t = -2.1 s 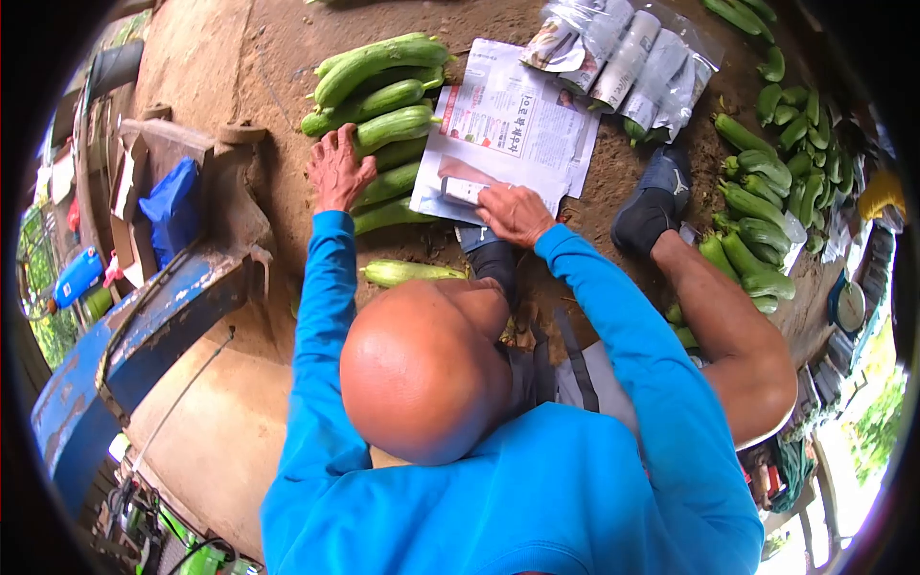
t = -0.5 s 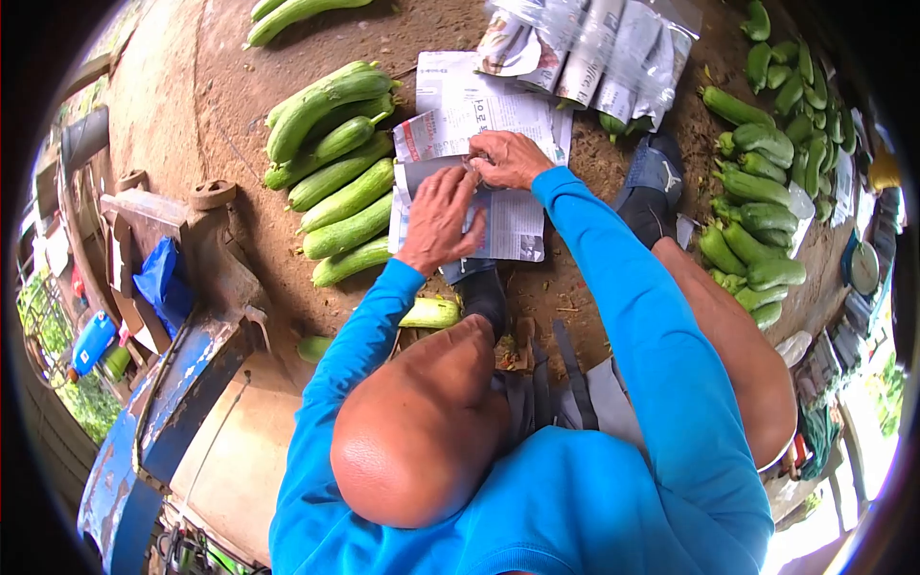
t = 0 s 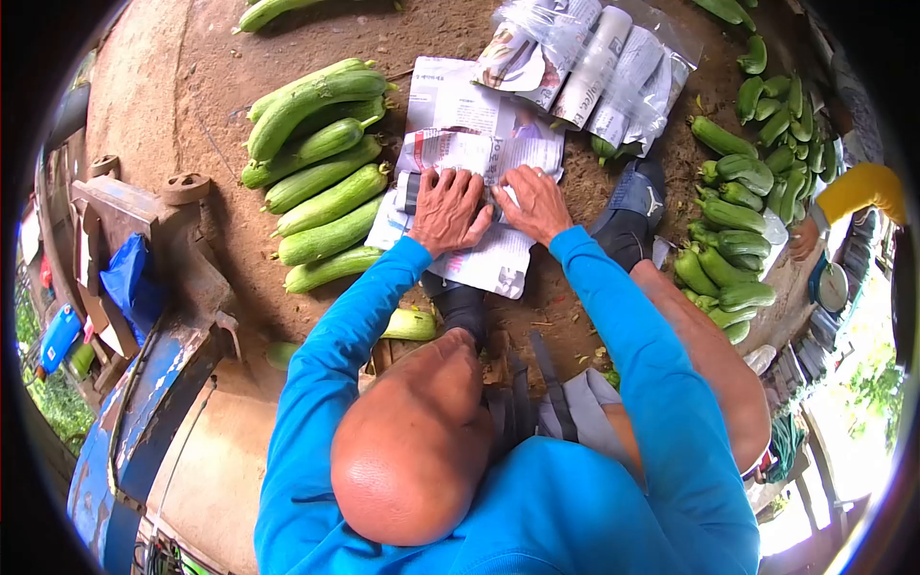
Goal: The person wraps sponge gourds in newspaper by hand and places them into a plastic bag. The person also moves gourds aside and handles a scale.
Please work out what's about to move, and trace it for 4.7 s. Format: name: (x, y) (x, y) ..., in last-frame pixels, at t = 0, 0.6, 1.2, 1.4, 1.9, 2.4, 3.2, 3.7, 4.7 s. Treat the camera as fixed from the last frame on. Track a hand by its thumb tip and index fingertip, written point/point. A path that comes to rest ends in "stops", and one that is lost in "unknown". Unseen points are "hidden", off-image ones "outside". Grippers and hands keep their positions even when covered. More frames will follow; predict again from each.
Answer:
newspaper sheet with dark photo: (474, 187) (486, 161) (493, 188) (496, 199) (502, 145) (568, 142) (637, 90) (664, 113) (666, 125)
clear plastic bag of wrapped gourds: (589, 66) (589, 66) (589, 66) (589, 66) (601, 53) (593, 45) (609, 48) (593, 57) (590, 79)
left hand: (486, 206)/(475, 178) (489, 140)/(481, 132) (469, 174)/(484, 184) (480, 189)/(502, 208) (524, 173)/(498, 150) (603, 154)/(560, 139) (661, 107)/(637, 67) (673, 146)/(667, 100) outside
right hand: (499, 187)/(509, 183) (481, 180)/(495, 133) (478, 186)/(468, 190) (500, 188)/(463, 208) (634, 150)/(643, 130) (653, 95)/(658, 102) (682, 116)/(683, 116) (691, 86)/(683, 94) (707, 82)/(723, 75)

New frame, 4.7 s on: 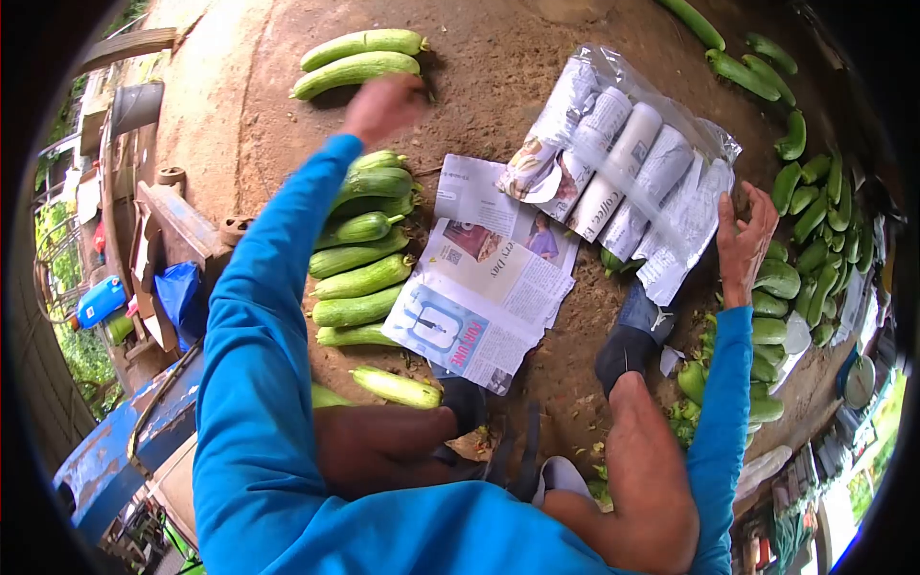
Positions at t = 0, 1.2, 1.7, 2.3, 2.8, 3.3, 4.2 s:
long green sponge gourd: (354, 70) (398, 162) (469, 297) (492, 292) (487, 261) (487, 261) (491, 272)
newspaper sheet with blue advert: (474, 299) (474, 299) (474, 299) (484, 298) (488, 288) (490, 288) (500, 292)
left hand: (422, 99)/(419, 80) (386, 202)/(376, 151) (467, 320)/(461, 286) (466, 303)/(468, 278) (411, 333)/(413, 326) (412, 320)/(408, 313) (462, 280)/(472, 246)
right hand: (724, 193)/(745, 180) (447, 360)/(457, 324) (451, 365)/(460, 337) (447, 366)/(454, 340) (452, 364)/(465, 341) (459, 348)/(467, 345) (482, 358)/(485, 353)

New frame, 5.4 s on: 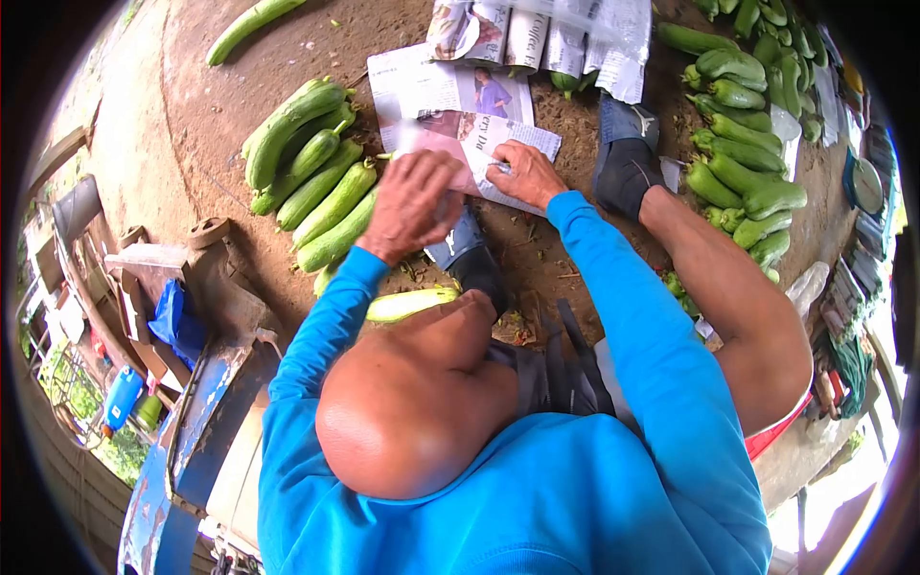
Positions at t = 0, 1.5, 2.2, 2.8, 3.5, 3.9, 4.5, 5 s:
long green sponge gourd: hidden (471, 120) (589, 147) hidden hidden (583, 43) (585, 29) (596, 37)
newspaper sheet with blue advert: (471, 155) (475, 119) (597, 144) (502, 81) (559, 44) (588, 23) (588, 17) (599, 24)
clear plastic bag of wrapped gourds: (540, 32) (540, 32) (540, 32) outside outside outside outside outside
left hand: (452, 194)/(458, 159) (476, 146)/(481, 116) (526, 173)/(538, 87) (503, 87)/(461, 75) (551, 24)/(550, 29) outside/(586, 10) (559, 1)/(609, 19) (589, 18)/(582, 20)
right hand: (488, 165)/(499, 160) (519, 142)/(511, 92) (586, 88)/(534, 154) (592, 34)/(597, 13) (599, 11)/(613, 11) (621, 21)/(643, 7) (618, 41)/(650, 31) (621, 36)/(652, 38)

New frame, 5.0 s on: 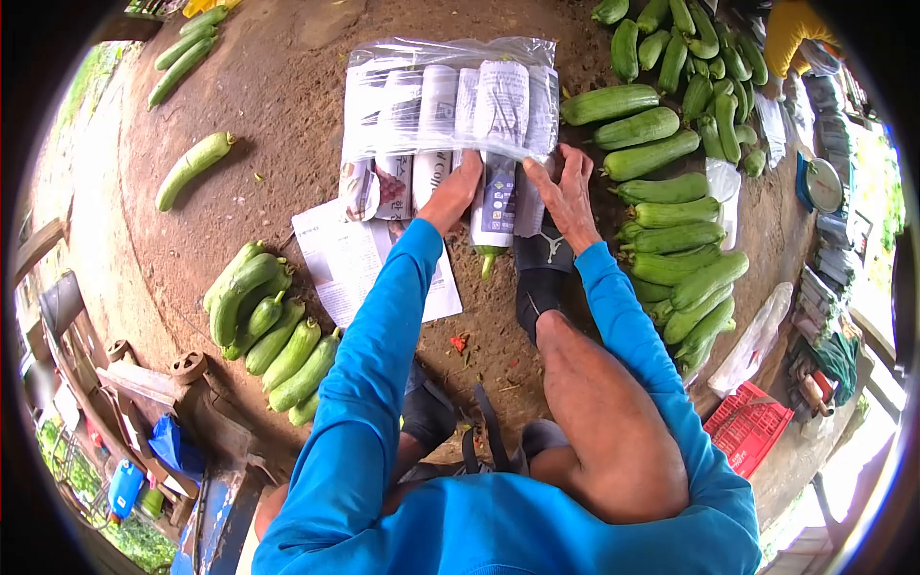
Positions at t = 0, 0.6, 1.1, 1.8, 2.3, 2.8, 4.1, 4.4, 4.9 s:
curved light green sponge gourd: (193, 165) (193, 165) (193, 165) (193, 165) (197, 162) (194, 169) (201, 258) (277, 347) (301, 339)
left hand: (482, 156)/(484, 143) (467, 172)/(474, 172) (477, 173)/(493, 192) (370, 179)/(359, 188) (208, 162)/(192, 131) (208, 176)/(195, 154) (212, 284)/(184, 257) (289, 359)/(261, 339) (319, 374)/(281, 352)
right hand: (520, 166)/(559, 146) (486, 160)/(495, 110) (481, 152)/(491, 105) (492, 147)/(482, 105) (495, 150)/(488, 106) (496, 147)/(486, 99) (484, 148)/(475, 105) (410, 316)/(380, 284) (421, 322)/(400, 293)

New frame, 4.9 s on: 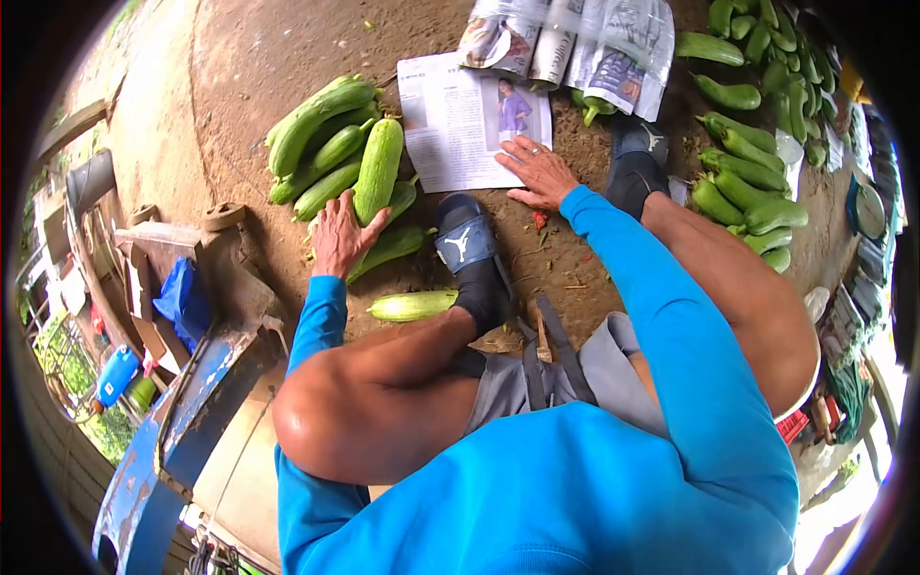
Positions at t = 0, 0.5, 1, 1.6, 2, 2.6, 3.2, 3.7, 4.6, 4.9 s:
curved light green sponge gourd: (372, 180) (387, 180) (387, 184) (387, 179) (389, 177) (454, 154) (484, 148) (469, 115) (474, 163) (476, 148)
newspaper sheet with purple-clad figure: (474, 124) (471, 123) (467, 114) (449, 106) (456, 115) (471, 118) (473, 115) (471, 115) (492, 161) (489, 148)
left hand: (388, 212)/(348, 187) (402, 206)/(367, 173) (403, 203)/(368, 170) (409, 173)/(399, 130) (411, 196)/(375, 153) (447, 182)/(433, 143) (473, 167)/(479, 127) (473, 158)/(469, 115) (470, 183)/(483, 138) (480, 162)/(481, 125)
right hand: (508, 186)/(496, 151) (511, 178)/(509, 163) (508, 154)/(506, 143) (483, 119)/(488, 114) (486, 135)/(493, 126) (521, 177)/(523, 169) (516, 165)/(524, 158) (510, 98)/(519, 94) (516, 142)/(528, 142) (502, 175)/(502, 130)

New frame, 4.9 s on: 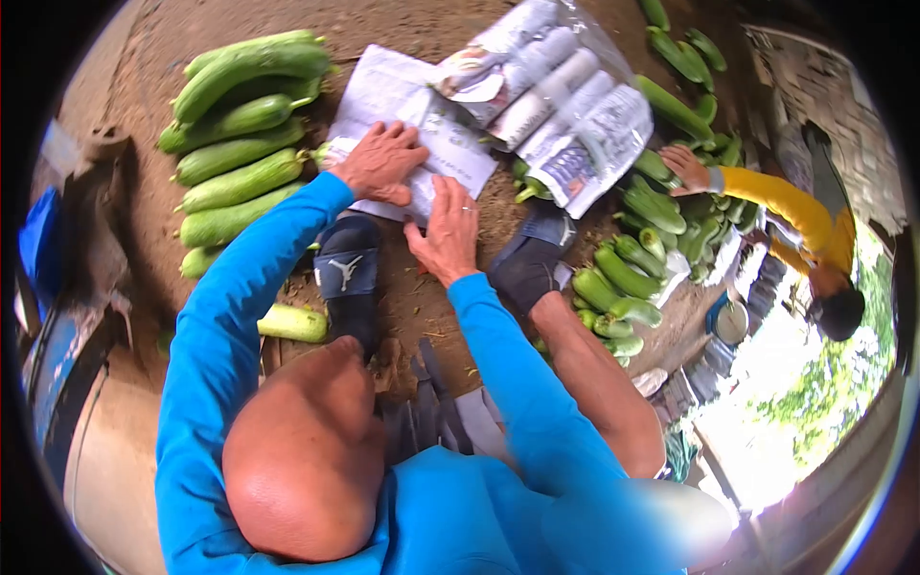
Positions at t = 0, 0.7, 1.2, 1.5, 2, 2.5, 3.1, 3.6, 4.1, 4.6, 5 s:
curved light green sponge gourd: (400, 178) (413, 147) (426, 131) (437, 227) (455, 183) (497, 140) (546, 129) hidden hidden hidden hidden
newspaper sheet with purple-clad figure: (410, 180) (417, 149) (426, 131) (437, 227) (457, 182) (504, 139) (553, 123) (584, 95) (598, 107) (567, 106) (567, 106)
clear plastic bag of wrapped gourds: (549, 98) (549, 98) (549, 98) (549, 98) (556, 90) (565, 90) (582, 92) (574, 88) (578, 94) (564, 83) (545, 95)
left hand: (397, 194)/(416, 155) (438, 145)/(428, 129) (393, 176)/(425, 141) (399, 237)/(452, 182) (444, 209)/(464, 135) (503, 122)/(500, 134) (570, 98)/(557, 109) (579, 102)/(578, 107) (580, 114)/(571, 109) (382, 197)/(372, 186) (341, 193)/(304, 184)
right hand: (414, 217)/(439, 174) (427, 192)/(451, 152) (425, 174)/(447, 143) (469, 192)/(421, 246) (562, 139)/(576, 114) (580, 109)/(586, 105) (595, 117)/(598, 108) (531, 157)/(549, 120) (508, 139)/(540, 99) (502, 135)/(525, 120) (428, 222)/(420, 185)

